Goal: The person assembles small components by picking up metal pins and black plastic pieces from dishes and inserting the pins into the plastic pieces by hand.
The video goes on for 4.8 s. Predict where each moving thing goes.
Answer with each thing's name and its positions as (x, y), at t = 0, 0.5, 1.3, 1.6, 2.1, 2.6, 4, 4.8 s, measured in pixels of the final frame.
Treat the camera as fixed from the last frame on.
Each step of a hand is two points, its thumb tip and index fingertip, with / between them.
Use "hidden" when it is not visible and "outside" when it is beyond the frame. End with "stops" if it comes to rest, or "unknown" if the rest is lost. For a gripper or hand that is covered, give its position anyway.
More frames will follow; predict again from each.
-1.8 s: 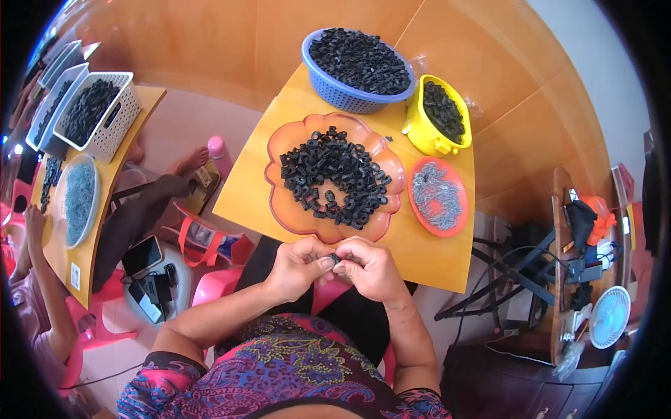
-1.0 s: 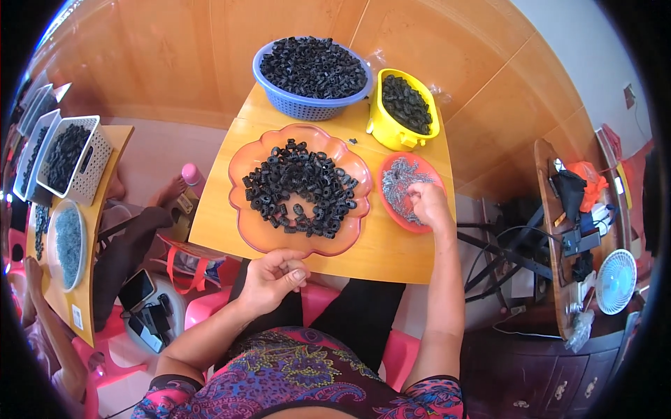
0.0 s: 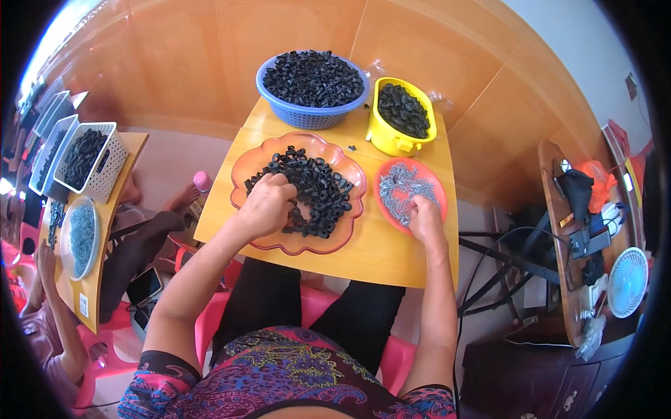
black plastic piece: hidden hidden (299, 235) (303, 251) (306, 275) (299, 267) (295, 264) (291, 269)
small metal pin: hidden hidden (312, 235) (301, 250) hidden hidden hidden hidden
left hand: (288, 206)/(292, 200) (288, 230)/(289, 221) (292, 235)/(298, 229) (299, 253)/(303, 247) (299, 275)/(306, 271) (294, 266)/(298, 263) (291, 267)/(297, 257) (288, 271)/(292, 264)
right hand: (415, 214)/(411, 206) (406, 210)/(408, 205) (319, 239)/(320, 231) (308, 255)/(308, 246) (318, 224)/(314, 217) (314, 222)/(314, 219) (307, 267)/(305, 260) (304, 274)/(298, 264)

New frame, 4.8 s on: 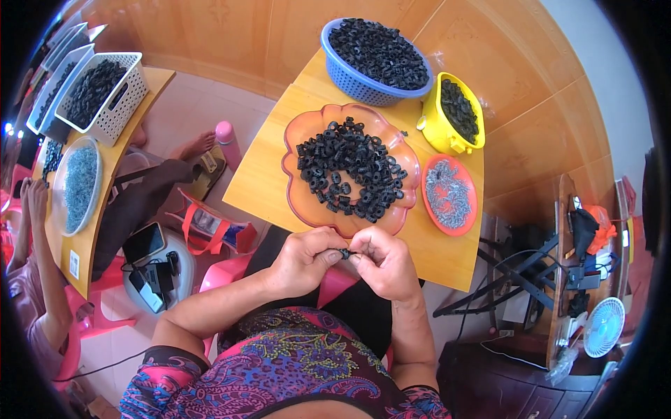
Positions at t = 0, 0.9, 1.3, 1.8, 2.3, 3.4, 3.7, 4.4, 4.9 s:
black plastic piece: (344, 253) (347, 261) (435, 162) hidden hidden hidden hidden hidden hidden
black plastic piece: (350, 253) (351, 259) (437, 164) hidden hidden hidden hidden hidden hidden
black plastic piece: hidden hidden hidden hidden hidden hidden (361, 192) (364, 241) (355, 248)
small metal pin: hidden hidden hidden hidden hidden hidden (426, 219) (373, 243) (365, 250)
left hand: (340, 255)/(347, 250) (344, 262)/(350, 257) (336, 251)/(341, 222) (337, 252)/(341, 235) (336, 251)/(339, 236) (325, 178)/(332, 174) (357, 192)/(363, 187) (362, 246)/(368, 235) (352, 253)/(363, 239)
right hand: (356, 260)/(354, 250) (347, 267)/(347, 247) (445, 170)/(441, 165) (462, 207)/(463, 204) (457, 207)/(455, 203) (444, 214)/(444, 210) (430, 221)/(430, 218) (378, 248)/(376, 241) (372, 255)/(374, 251)

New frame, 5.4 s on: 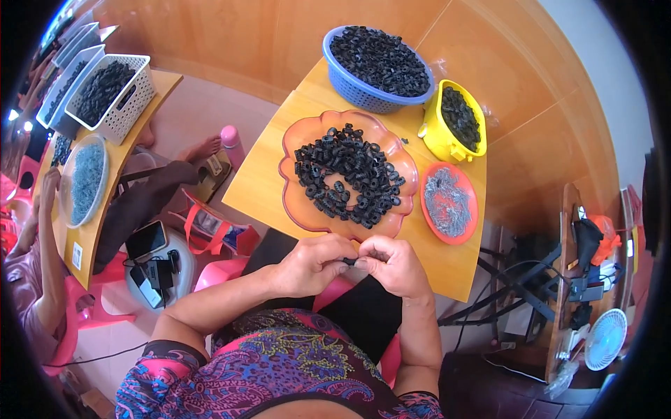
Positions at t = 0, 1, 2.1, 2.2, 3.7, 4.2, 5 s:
tangle of small metal pins: hidden hidden hidden hidden hidden (452, 214) (402, 220)
left hand: (346, 266)/(357, 256) (345, 259)/(350, 249) (338, 258)/(343, 253) (338, 259)/(344, 254) (341, 262)/(349, 244) (332, 247)/(338, 228) (318, 224)/(321, 209)
right hand: (355, 264)/(359, 259) (353, 193)/(349, 181) (351, 259)/(351, 256) (351, 260)/(352, 257) (457, 213)/(457, 208) (456, 207)/(453, 207) (424, 236)/(430, 233)

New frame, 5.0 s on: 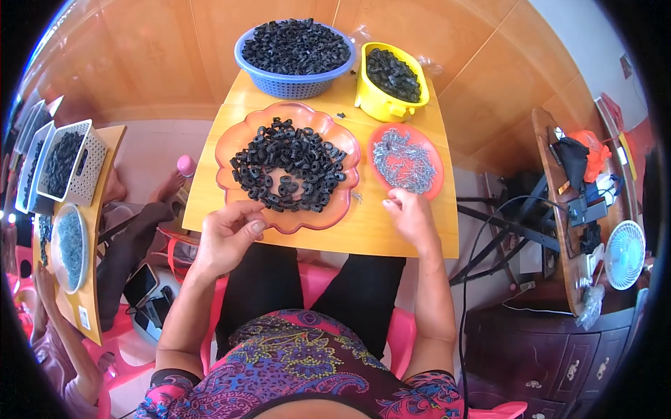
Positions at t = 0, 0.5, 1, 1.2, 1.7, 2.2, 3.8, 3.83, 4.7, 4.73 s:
black plastic piece: hidden hidden hidden hidden (266, 184) (285, 214) (282, 210) (284, 211) (285, 234) (285, 235)
tangle of small metal pins: (358, 196) (358, 196) (358, 196) (358, 196) (358, 196) (368, 192) (367, 208) stops
left hand: (263, 224)/(264, 208) (252, 185)/(257, 175) (275, 191)/(277, 187) (268, 181)/(275, 175) (264, 192)/(271, 179) (290, 221)/(293, 209) (286, 218)/(288, 204) (286, 218)/(288, 204) (287, 244)/(293, 227) (286, 244)/(293, 228)
right hand: (386, 204)/(392, 200) (335, 212)/(338, 203) (334, 212)/(337, 201) (331, 207)/(334, 201) (381, 197)/(384, 190) (368, 198)/(372, 189) (379, 226)/(380, 216) (377, 232)/(378, 222) (295, 238)/(291, 229) (293, 239)/(290, 230)

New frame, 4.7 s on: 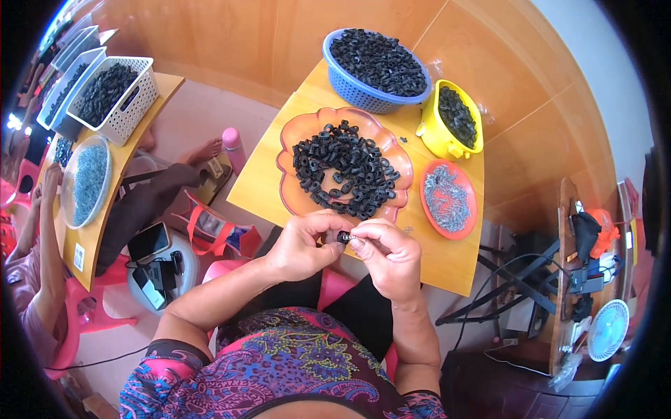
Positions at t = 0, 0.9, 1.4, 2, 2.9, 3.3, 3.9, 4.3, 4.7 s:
black plastic piece: (343, 237) (343, 257) (345, 250) (340, 235) (336, 234) (339, 236) (340, 243) (342, 246) hidden
left hand: (341, 246)/(353, 233) (336, 260)/(346, 250) (340, 259)/(342, 248) (339, 245)/(342, 236) (337, 239)/(345, 229) (337, 240)/(346, 230) (335, 245)/(344, 236) (341, 252)/(350, 243) (337, 241)/(340, 215)
right hand: (355, 243)/(355, 234) (351, 258)/(356, 254) (345, 178)/(344, 172) (344, 184)/(346, 179) (351, 238)/(347, 231) (351, 238)/(349, 232) (351, 246)/(350, 245) (347, 248)/(348, 254) (425, 93)/(413, 99)

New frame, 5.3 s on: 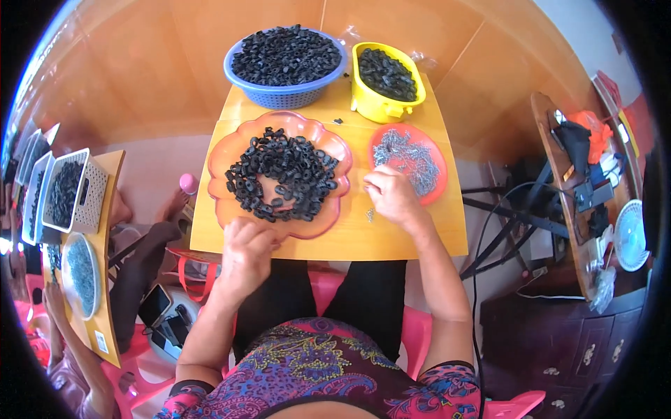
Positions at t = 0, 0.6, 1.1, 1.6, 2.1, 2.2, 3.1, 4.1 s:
black plastic piece: hidden hidden hidden (300, 201) (294, 229) (295, 232) (303, 262) (301, 255)
small metal pin: hidden hidden hidden (338, 217) (300, 238) (299, 242) hidden hidden
left hand: (275, 245)/(278, 235) (273, 236)/(277, 226) (289, 203)/(295, 197) (296, 202)/(305, 187) (285, 230)/(288, 222) (289, 234)/(290, 224) (308, 271)/(307, 257) (303, 262)/(302, 254)
right hand: (369, 188)/(369, 184) (335, 222)/(335, 223) (382, 208)/(377, 203) (347, 223)/(344, 214) (311, 240)/(307, 233) (311, 244)/(306, 237) (308, 267)/(308, 254) (298, 192)/(295, 191)

